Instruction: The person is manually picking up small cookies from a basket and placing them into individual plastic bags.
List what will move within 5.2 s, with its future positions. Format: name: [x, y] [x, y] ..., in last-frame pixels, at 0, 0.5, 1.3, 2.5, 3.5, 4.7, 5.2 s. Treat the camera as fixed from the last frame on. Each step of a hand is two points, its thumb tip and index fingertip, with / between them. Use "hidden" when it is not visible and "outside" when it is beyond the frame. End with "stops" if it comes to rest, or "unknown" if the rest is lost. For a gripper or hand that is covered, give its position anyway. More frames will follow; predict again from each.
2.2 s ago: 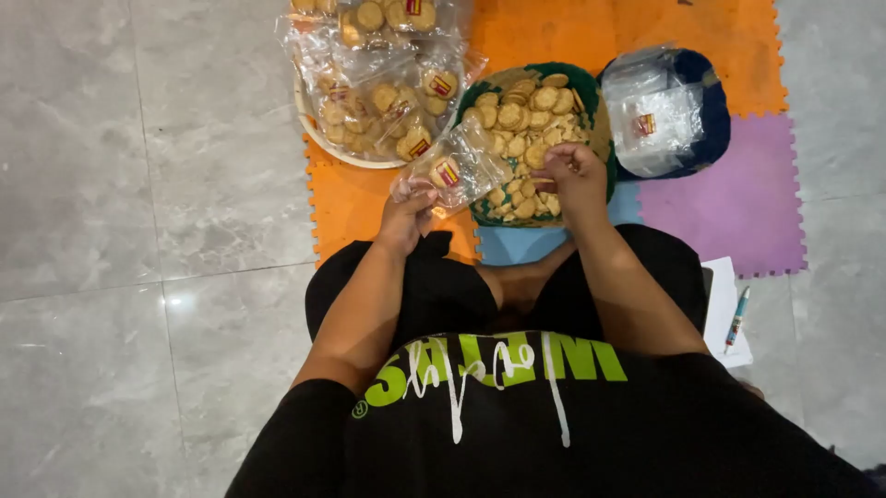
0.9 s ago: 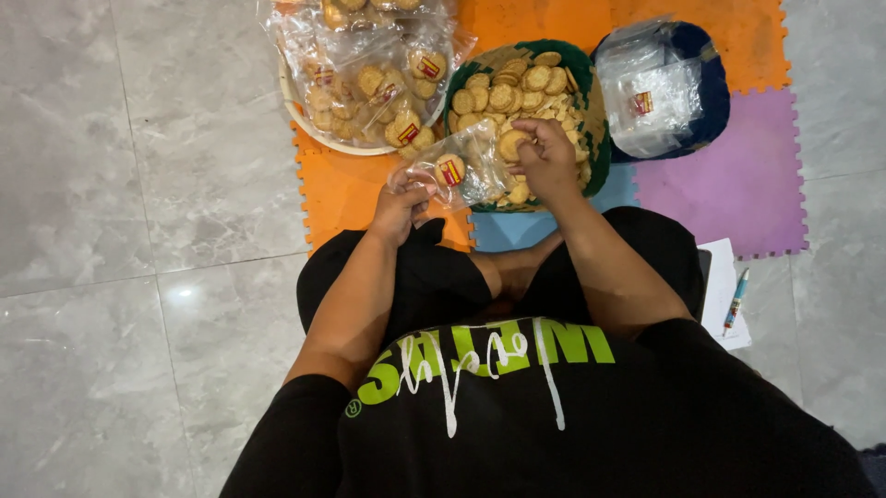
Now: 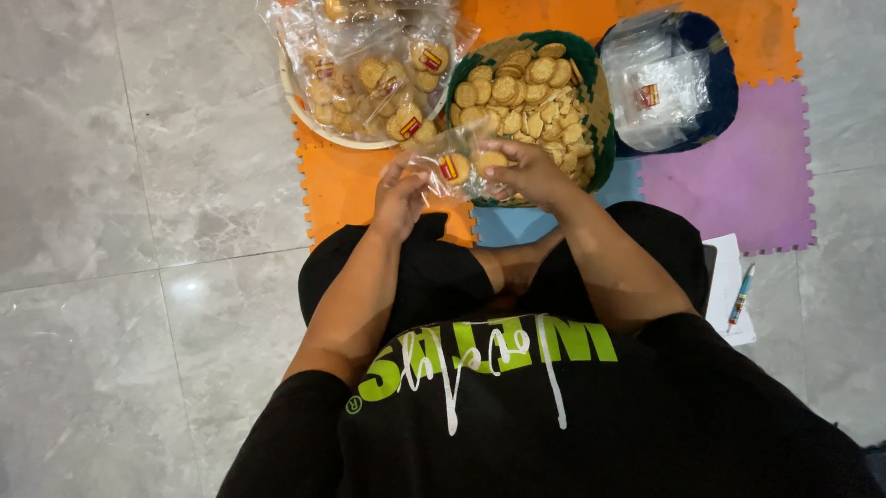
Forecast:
clear plastic bag with red label: [458, 165] [455, 160] [457, 158] [458, 162] [457, 165] [467, 207] [487, 174]
round golden cookie: [454, 169] [459, 166] [444, 159] [448, 161] [445, 161] [457, 211] hidden
round golden cookie: [491, 165] [492, 165] [477, 170] [469, 178] [465, 178] [473, 219] [468, 214]
left hand: [426, 172]/[415, 156] [440, 186]/[443, 165] [451, 175]/[447, 183] [448, 180]/[446, 186] [436, 177]/[432, 177] [474, 198]/[474, 189] [468, 207]/[470, 198]
right hand: [487, 172]/[484, 146] [489, 175]/[486, 147] [478, 180]/[481, 145] [475, 184]/[476, 166] [481, 181]/[478, 166] [484, 188]/[491, 180] [498, 156]/[503, 149]

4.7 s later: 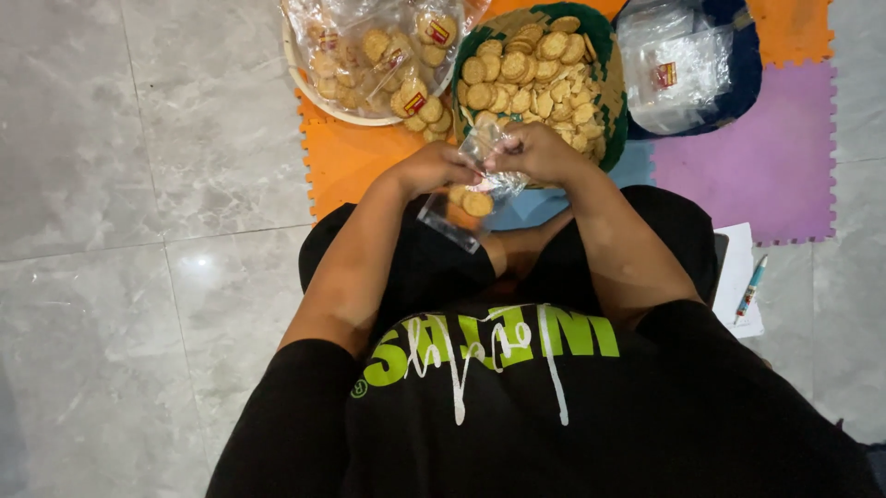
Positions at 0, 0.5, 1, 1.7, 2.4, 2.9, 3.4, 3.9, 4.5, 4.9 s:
clear plastic bag with red label: [472, 191] [493, 157] [423, 111] [459, 129] [457, 139] [455, 142] [455, 144] [459, 146] [458, 138] [466, 152]
round golden cookie: [478, 203] [473, 198] [403, 154] [422, 167] [421, 172] [417, 172] [419, 172] [422, 172] [422, 167] [431, 174]
round golden cookie: hidden hidden hidden hidden [555, 89] [534, 116] [527, 124] [518, 142] [507, 133] [464, 156]
left hand: [479, 182]/[480, 172] [472, 191]/[475, 182] [381, 137]/[397, 138] [406, 139]/[417, 151] [418, 153]/[416, 156] [416, 152]/[411, 151] [419, 153]/[415, 148] [423, 156]/[419, 148] [422, 147]/[416, 145] [434, 156]/[430, 151]
right hand: [490, 172]/[498, 164] [505, 138]/[511, 131] [553, 76]/[549, 71] [495, 105]/[501, 93] [554, 98]/[571, 76] [540, 117]/[554, 98] [532, 117]/[537, 99] [517, 132]/[534, 115] [510, 143]/[523, 116] [501, 164]/[504, 146]

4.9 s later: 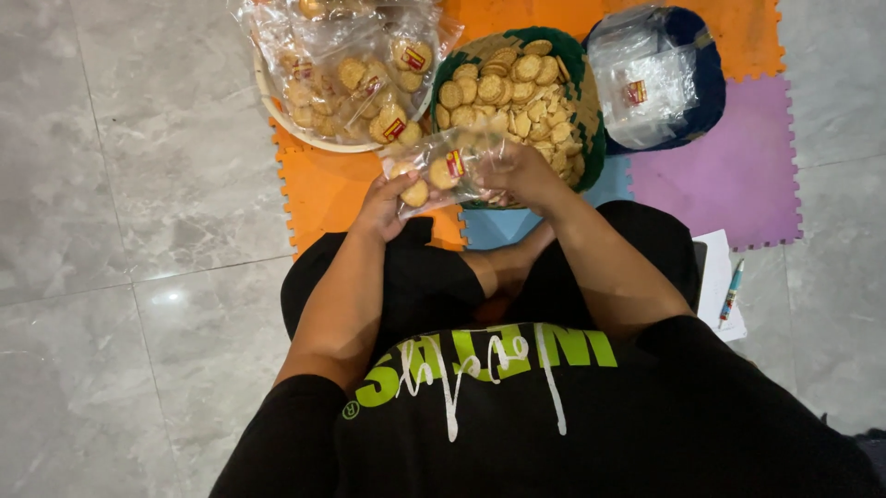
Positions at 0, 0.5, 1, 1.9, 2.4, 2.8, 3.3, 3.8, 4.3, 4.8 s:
clear plastic bag with red label: [446, 169] [448, 169] [448, 168] [413, 137] [436, 146] [441, 146] [435, 147] [441, 156] [444, 161] [446, 164]
round golden cookie: [414, 192] [417, 193] [418, 193] [389, 181] [402, 187] [408, 187] [403, 188] [406, 190] [409, 193] [413, 194]
round golden cookie: [444, 173] [440, 172] [433, 167] [388, 146] [405, 154] [411, 154] [406, 154] [412, 158] [417, 161] [423, 163]
round golden cookie: hidden hidden hidden hidden hidden hidden [525, 109] [523, 115] [512, 132] [459, 174]
left hand: [416, 175]/[411, 170] [418, 162]/[420, 167] [413, 166]/[417, 172] [382, 151]/[384, 157] [397, 157]/[400, 167] [405, 158]/[405, 163] [399, 161]/[399, 164] [405, 165]/[403, 168] [408, 167]/[407, 168] [417, 166]/[413, 165]
right hand: [481, 179]/[482, 162] [467, 182]/[468, 167] [467, 181]/[464, 161] [516, 141]/[510, 136] [483, 136]/[483, 115] [484, 128]/[488, 111] [545, 110]/[538, 96] [534, 120]/[547, 100] [522, 135]/[527, 117] [485, 161]/[485, 153]

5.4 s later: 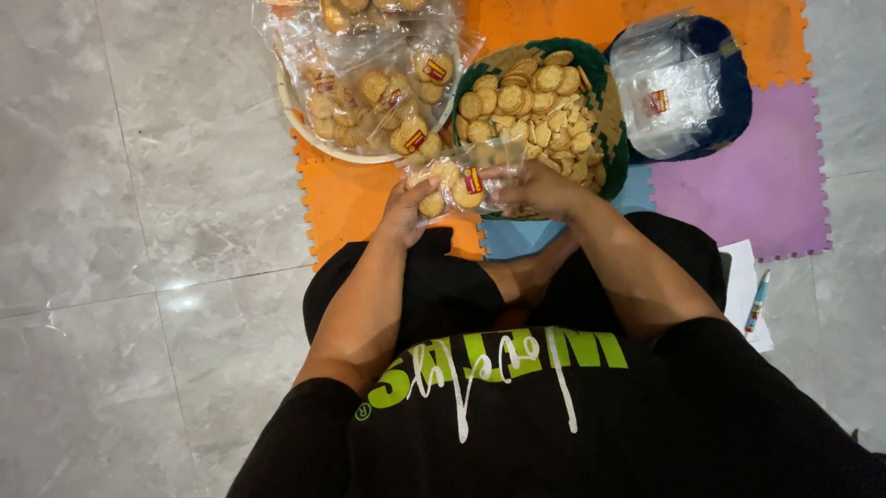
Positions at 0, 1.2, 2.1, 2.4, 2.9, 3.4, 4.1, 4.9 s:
clear plastic bag with red label: [465, 178] [464, 183] [441, 153] [456, 167] [457, 169] [454, 176] [459, 182] [470, 191]
round golden cookie: [432, 203] [434, 211] [411, 193] [420, 205] [422, 206] [419, 209] [422, 211] [431, 214]
round golden cookie: [443, 174] [446, 178] [411, 158] [425, 169] [427, 170] [426, 174] [434, 178] [447, 183]
round golden cookie: [468, 192] [455, 201] [427, 178] [439, 190] [441, 192] [438, 196] [442, 202] [452, 208]
round golden cookie: hidden hidden hidden hidden hidden [549, 141] [509, 164] [486, 207]
left hand: [438, 178]/[432, 174] [445, 194]/[439, 182] [410, 173]/[408, 167] [425, 183]/[421, 174] [428, 184]/[422, 174] [425, 189]/[422, 179] [433, 194]/[426, 180] [443, 198]/[435, 185]
right hand: [492, 198]/[483, 174] [495, 215]/[476, 191] [516, 157]/[512, 147] [490, 142]/[496, 131] [505, 135]/[509, 142] [553, 146]/[565, 125] [518, 169]/[520, 146] [508, 207]/[500, 197]

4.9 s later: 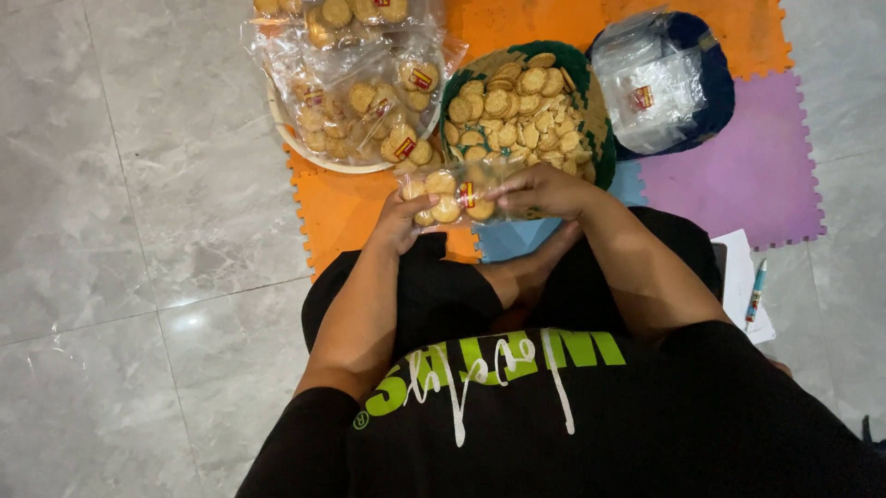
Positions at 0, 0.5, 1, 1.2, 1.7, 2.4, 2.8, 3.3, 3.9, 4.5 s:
clear plastic bag with red label: [464, 191] [463, 186] [443, 167] [431, 158] [434, 162] [420, 155] [433, 171] [437, 179] [443, 183] [446, 187]
round golden cookie: [425, 216] [430, 216] [414, 210] [405, 205] [408, 209] [397, 205] [406, 212] [406, 216] [409, 219] [412, 221]
round golden cookie: [440, 184] [441, 180] [414, 171] [403, 166] [405, 170] [394, 166] [407, 175] [413, 179] [417, 184] [422, 186]
round golden cookie: [446, 209] [450, 206] [432, 192] [419, 184] [423, 190] [410, 182] [421, 194] [426, 201] [428, 206] [433, 208]
round golden cookie: [480, 206] [463, 181] [440, 164] [428, 156] [431, 161] [415, 153] [431, 170] [438, 176] [443, 182] [449, 187]
round golden cookie: hidden hidden hidden hidden hidden hidden [525, 147] [497, 161] [507, 163] [507, 167]
left hand: [436, 198]/[428, 186] [439, 198]/[432, 186] [420, 188]/[414, 181] [406, 182]/[403, 181] [408, 187]/[404, 185] [395, 182]/[393, 182] [408, 188]/[405, 187] [412, 195]/[408, 189] [417, 202]/[412, 192] [420, 204]/[415, 192]
right hand: [502, 205]/[493, 196] [489, 202]/[480, 176] [512, 134]/[512, 119] [541, 134]/[536, 132] [514, 156]/[510, 138] [513, 149]/[507, 133] [527, 154]/[536, 134] [502, 162]/[508, 147] [518, 164]/[513, 151] [509, 168]/[503, 154]

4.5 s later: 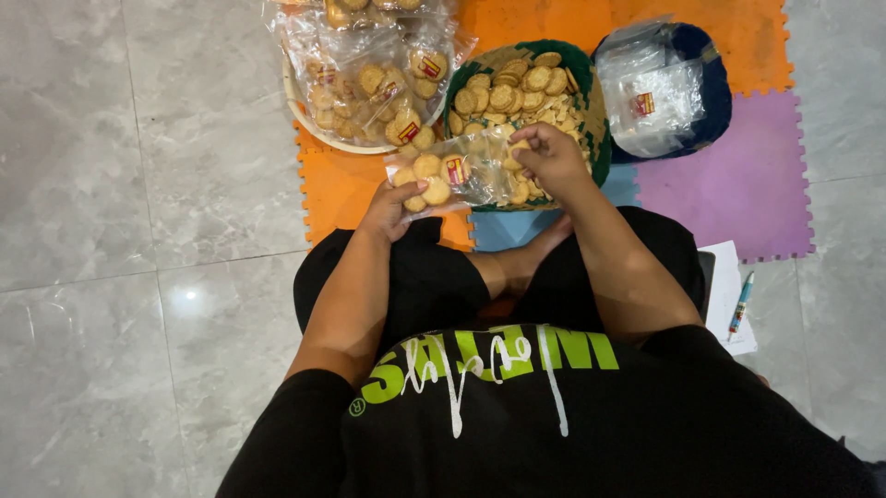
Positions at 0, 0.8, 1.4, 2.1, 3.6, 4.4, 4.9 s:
clear plastic bag with red label: [451, 170] [400, 129] [410, 124] [414, 126] [431, 156] stops
round golden cookie: [414, 202] [384, 179] [391, 177] [394, 178] [402, 192] stops
round golden cookie: [426, 167] [381, 143] [388, 138] [391, 138] [406, 155] [411, 159] [407, 153]
round golden cookie: [436, 191] [393, 157] [402, 153] [406, 155] [420, 178] [423, 181] [419, 175]
round golden cookie: [454, 170] [399, 128] [407, 123] [411, 125] [434, 151] [441, 158] [440, 156]
round golden cookie: [515, 154] [512, 171] hidden hidden hidden hidden hidden
round golden cookie: hidden hidden hidden hidden [504, 126] [498, 140] [477, 149]
left hand: [424, 186]/[419, 174] [379, 156]/[380, 164] [384, 152]/[388, 155] [389, 153]/[391, 155] [406, 175]/[401, 165] [411, 178]/[404, 166] [407, 168]/[398, 161]
right hand: [517, 155]/[512, 140] [513, 173]/[510, 160] [470, 131]/[469, 117] [457, 148]/[460, 122] [507, 128]/[518, 111] [500, 139]/[507, 125] [487, 145]/[488, 136]

